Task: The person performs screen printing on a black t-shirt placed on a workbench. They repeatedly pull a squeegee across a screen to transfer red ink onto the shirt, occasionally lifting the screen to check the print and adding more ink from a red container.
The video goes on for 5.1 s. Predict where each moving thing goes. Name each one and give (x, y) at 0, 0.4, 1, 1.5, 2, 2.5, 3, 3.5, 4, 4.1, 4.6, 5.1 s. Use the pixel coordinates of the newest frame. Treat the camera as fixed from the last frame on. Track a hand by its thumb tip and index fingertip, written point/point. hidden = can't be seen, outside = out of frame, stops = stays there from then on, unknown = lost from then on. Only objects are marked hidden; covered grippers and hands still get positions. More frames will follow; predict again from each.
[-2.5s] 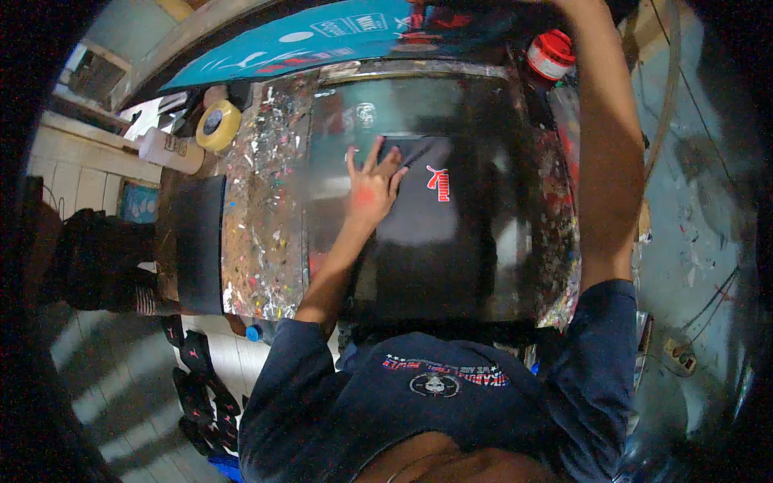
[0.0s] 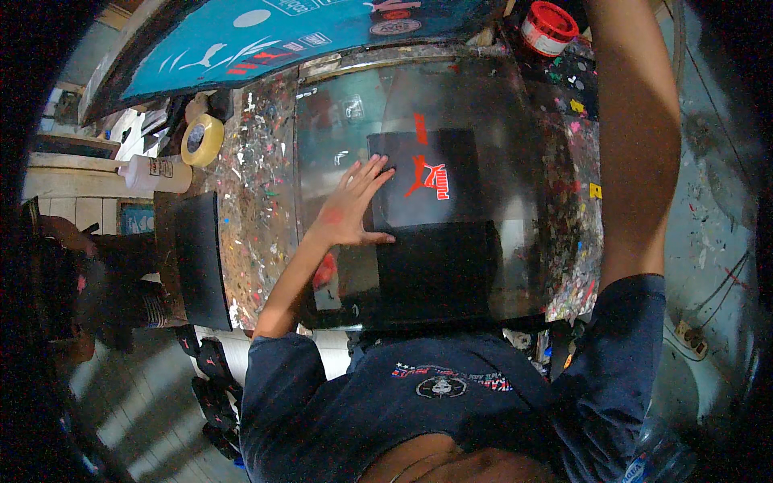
wooden printing screen with blue mesh: (296, 30) (310, 79) (333, 152) (344, 159) (347, 158) (351, 160) (280, 117) (276, 45) (272, 46) (235, 54) (278, 28) (294, 27)
small ink squeegee: hidden hidden hidden (426, 165) (428, 131) (438, 229) hidden hidden hidden hidden hidden hidden
black fabric panel with logo: hidden (431, 228) (408, 329) (408, 329) (408, 329) (408, 329) (408, 329) (426, 224) (189, 267) (192, 276) hidden hidden
black fabric panel with logo: hidden hidden hidden hidden hidden hidden hidden hidden (415, 227) (415, 227) (415, 227) (431, 226)

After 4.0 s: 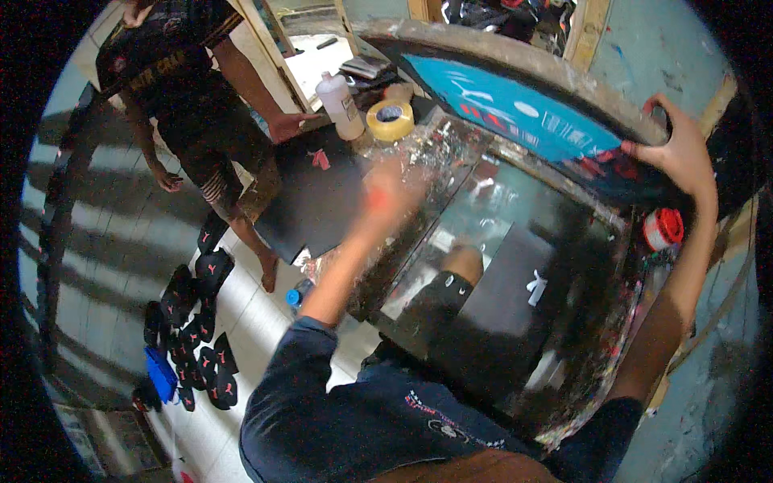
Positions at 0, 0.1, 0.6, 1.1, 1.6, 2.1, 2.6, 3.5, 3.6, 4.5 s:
wooden printing screen with blue mesh: (522, 121) (501, 104) (543, 119) (551, 128) (553, 127) (550, 126) (550, 126) (548, 127) (548, 126) (489, 225)
black fabric panel with logo: (501, 308) (501, 308) (501, 308) (511, 311) (505, 312) (506, 311) (505, 311) (507, 311) (507, 311) (472, 360)
left hand: (420, 186)/(408, 169) (522, 260)/(521, 242) (570, 334)/(568, 321) (491, 307)/(519, 261) (468, 303)/(501, 256) stops
right hand: (626, 147)/(647, 106) (618, 145)/(640, 107) (620, 137)/(644, 98) (623, 123)/(646, 92) (622, 119)/(644, 94) (623, 120)/(642, 92) (622, 116)/(641, 91) (621, 115)/(640, 91) (621, 113)/(641, 89) (510, 310)/(529, 297)

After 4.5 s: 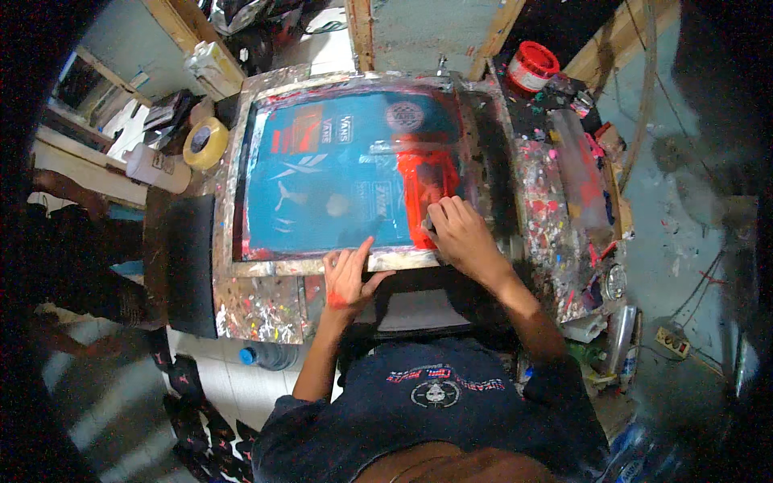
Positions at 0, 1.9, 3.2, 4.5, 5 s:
wooden printing screen with blue mesh: (353, 173) (327, 115) (293, 54) (347, 39) (342, 39)
black fabric panel with logo: hidden hidden (411, 228) (423, 240) (422, 239)
left hand: (387, 272)/(368, 236) (351, 163)/(305, 130) (558, 243)/(552, 233) (386, 253)/(390, 193) (386, 252)/(387, 191)
right hand: (425, 240)/(436, 216) (448, 138)/(460, 62) (444, 10)/outside outside outside

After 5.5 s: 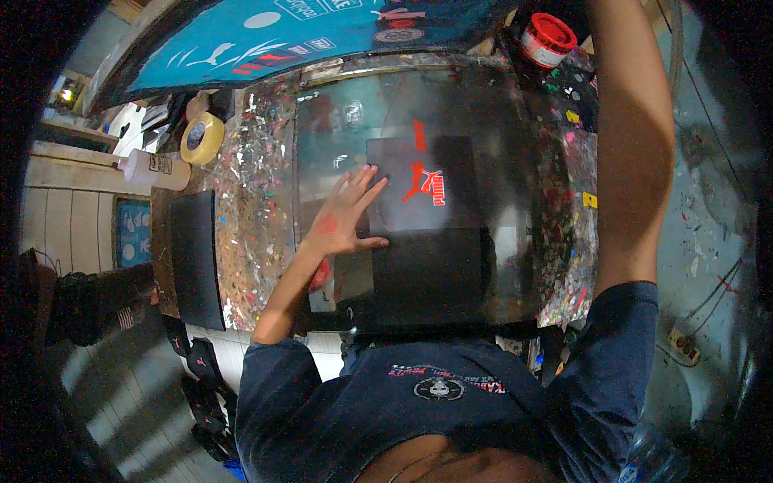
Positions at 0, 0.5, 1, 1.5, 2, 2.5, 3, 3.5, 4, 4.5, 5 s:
wooden printing screen with blue mesh: (302, 31) (302, 31) (306, 26) (338, 167) (353, 160) (351, 164) (293, 110) (277, 42) (269, 34) (263, 40) (303, 37)
small ink squeegee: hidden hidden hidden hidden (430, 147) (434, 230) hidden hidden hidden hidden hidden
clear plastic film with red logo: (443, 155) (443, 155) (445, 154) (582, 165) (582, 165) (582, 165) hidden hidden hidden (555, 165) (498, 161)
black fabric panel with logo: (425, 229) (425, 229) (421, 308) (421, 308) (421, 308) (421, 308) (421, 308) (419, 220) (194, 240) hidden hidden
right hand: outside outside outside (421, 244)/(437, 216) (421, 149)/(426, 130) (421, 256)/(428, 230) (426, 120)/(438, 21) outside outside outside outside

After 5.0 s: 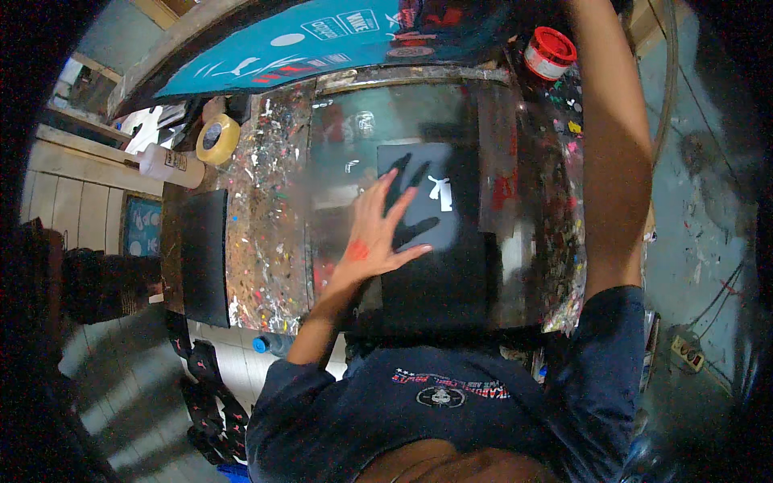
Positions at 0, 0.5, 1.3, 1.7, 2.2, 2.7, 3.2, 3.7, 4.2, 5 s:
wooden printing screen with blue mesh: (324, 43) (326, 39) (327, 34) (326, 34) (325, 34) (324, 33) (323, 30) (352, 161) (363, 167) (357, 170)
small ink squeegee: hidden hidden hidden hidden hidden hidden hidden hidden (446, 155) (440, 140)
clear plastic film with red logo: (501, 167) (521, 165) (450, 162) (450, 162) (450, 162) (450, 162) (452, 161) (574, 155) stops
black fabric panel with logo: (431, 237) (431, 237) (434, 234) (432, 232) (431, 232) (431, 233) (425, 302) stops
left hand: (428, 238)/(416, 190) (502, 226)/(523, 198) (394, 252)/(401, 192) (392, 250)/(400, 189) (391, 250)/(401, 188) (391, 253)/(399, 187) (432, 224)/(428, 177) (383, 264)/(359, 208) (390, 271)/(376, 234) (388, 273)/(359, 241)

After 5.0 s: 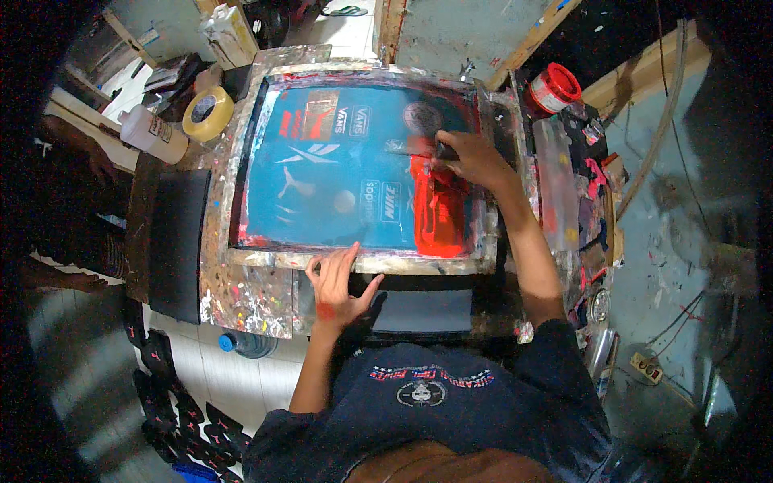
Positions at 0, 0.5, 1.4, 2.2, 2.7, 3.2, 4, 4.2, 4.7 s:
wooden printing screen with blue mesh: (360, 171) (361, 171) (402, 48) (361, 32) (384, 29) stops
small ink squeegee: (442, 153) (437, 244) hidden hidden hidden hidden hidden hidden hidden
clear plastic film with red logo: (556, 181) (556, 181) (556, 181) (556, 181) (532, 178) (449, 176) stops
black fabric panel with logo: (423, 309) (423, 309) (428, 244) (187, 255) hidden hidden hidden hidden hidden
left hand: (378, 279)/(355, 244) (380, 277)/(355, 238) (405, 183)/(392, 156) (468, 195)/(469, 167) (504, 241)/(511, 221) (386, 259)/(407, 199) stops
right hand: (430, 163)/(440, 142) (430, 261)/(430, 243) (504, 41)/outside (491, 14)/outside (497, 4)/outside outside stops

